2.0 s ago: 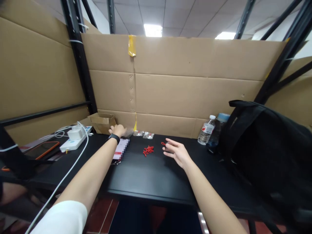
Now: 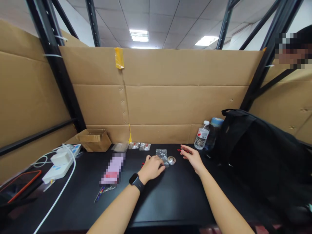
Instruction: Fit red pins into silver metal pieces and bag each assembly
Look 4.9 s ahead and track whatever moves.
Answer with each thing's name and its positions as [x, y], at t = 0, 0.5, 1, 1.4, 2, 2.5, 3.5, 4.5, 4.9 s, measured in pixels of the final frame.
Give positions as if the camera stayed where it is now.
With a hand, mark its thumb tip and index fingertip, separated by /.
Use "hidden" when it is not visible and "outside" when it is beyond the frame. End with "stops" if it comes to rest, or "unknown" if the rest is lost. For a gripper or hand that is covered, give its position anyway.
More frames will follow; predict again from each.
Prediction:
small clear plastic bag: [162, 155] [161, 157] [157, 157] [156, 158] [157, 161] [158, 160] [157, 160] [160, 162] [159, 159]
round silver metal piece: [172, 160] [172, 160] [166, 157] [166, 164] [164, 167] [164, 165] [160, 161] [160, 163] [159, 160]
left hand: [164, 167]/[163, 168] [163, 170]/[164, 166] [156, 170]/[160, 167] [155, 174]/[160, 171] [154, 176]/[160, 173] [153, 179]/[159, 174] [154, 178]/[159, 176] [153, 163]/[157, 158] [153, 159]/[153, 160]
right hand: [181, 151]/[180, 146] [177, 156]/[178, 149] [166, 161]/[165, 156] [165, 170]/[163, 164] [159, 172]/[162, 169] [159, 169]/[163, 165] [160, 162]/[162, 160] [166, 163]/[161, 156] [165, 159]/[164, 160]

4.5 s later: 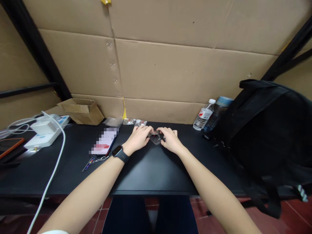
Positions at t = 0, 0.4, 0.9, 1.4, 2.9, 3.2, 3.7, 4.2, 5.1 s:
small clear plastic bag: [156, 138] [155, 135] [155, 135] [155, 135] [150, 130] [151, 128] [153, 124] stops
round silver metal piece: [156, 138] [155, 136] [155, 135] [155, 135] [150, 130] [151, 128] [153, 124] stops
left hand: [148, 139]/[153, 134] [148, 134]/[148, 136] [149, 132]/[149, 133] [148, 135]/[149, 130] [145, 128]/[145, 129] [148, 126]/[144, 125] [150, 127]/[149, 127] [142, 138]/[144, 137] [149, 137]/[147, 138]
right hand: [162, 139]/[157, 132] [161, 135]/[160, 137] [162, 134]/[161, 134] [163, 135]/[160, 132] [166, 130]/[165, 126] [169, 130]/[166, 127] [169, 131]/[167, 131] [169, 142]/[165, 136] [170, 142]/[166, 136]

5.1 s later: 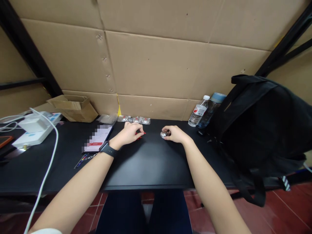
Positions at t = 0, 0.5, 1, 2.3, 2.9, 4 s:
round silver metal piece: [164, 134] [167, 133] [160, 127] [153, 130] [153, 137] [157, 138]
small red pin: [144, 133] [148, 131] [148, 129] [151, 131] [155, 135] [158, 137]
left hand: [144, 133]/[142, 135] [148, 132]/[149, 130] [148, 129]/[148, 129] [151, 131]/[151, 131] [142, 126]/[144, 125] [138, 132]/[138, 134]
right hand: [165, 138]/[161, 132] [168, 138]/[165, 132] [161, 134]/[159, 123] [153, 131]/[152, 133] [157, 134]/[157, 136] [170, 138]/[166, 131]

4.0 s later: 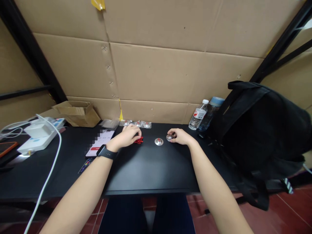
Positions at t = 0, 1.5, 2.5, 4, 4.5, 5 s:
round silver metal piece: [170, 137] [169, 135] [159, 134] [155, 132] [152, 130] [152, 131]
left hand: [141, 136]/[140, 138] [147, 137]/[145, 134] [147, 134]/[145, 134] [148, 130]/[148, 126] [150, 132]/[152, 125] [149, 132]/[152, 127]
right hand: [171, 142]/[168, 135] [170, 139]/[168, 134] [160, 140]/[158, 133] [155, 138]/[155, 129] [152, 138]/[154, 127] [151, 139]/[153, 129]

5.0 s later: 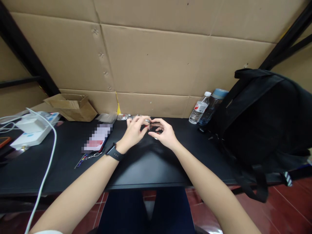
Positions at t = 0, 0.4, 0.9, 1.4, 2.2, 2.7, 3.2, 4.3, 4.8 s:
round silver metal piece: [150, 125] [150, 126] [151, 127] [151, 134] [155, 149] stops
small red pin: [149, 126] [149, 128] [150, 129] [152, 134] [156, 149] stops
left hand: [147, 126]/[150, 121] [147, 128]/[151, 122] [148, 128]/[152, 121] [154, 137]/[153, 134] [139, 135]/[138, 132] [140, 132]/[139, 133] [120, 120]/[117, 115] [109, 118]/[109, 116] [143, 125]/[146, 116]
right hand: [149, 133]/[152, 122] [149, 134]/[152, 124] [152, 129]/[153, 130] [154, 133]/[154, 135] [160, 134]/[160, 135] [170, 137]/[167, 128] [164, 135]/[161, 129] stops

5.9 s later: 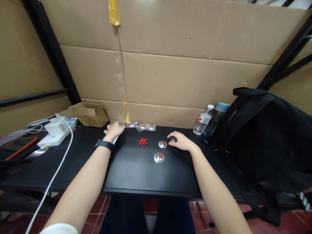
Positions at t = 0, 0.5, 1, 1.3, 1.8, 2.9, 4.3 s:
small clear plastic bag: hidden [121, 124] [121, 124] [121, 124] [120, 124] [162, 134] [162, 134]
left hand: [126, 127]/[121, 124] [122, 125]/[119, 121] [121, 126]/[119, 121] [122, 127]/[119, 121] [114, 124]/[112, 116] [120, 135]/[115, 120] [121, 136]/[116, 123]

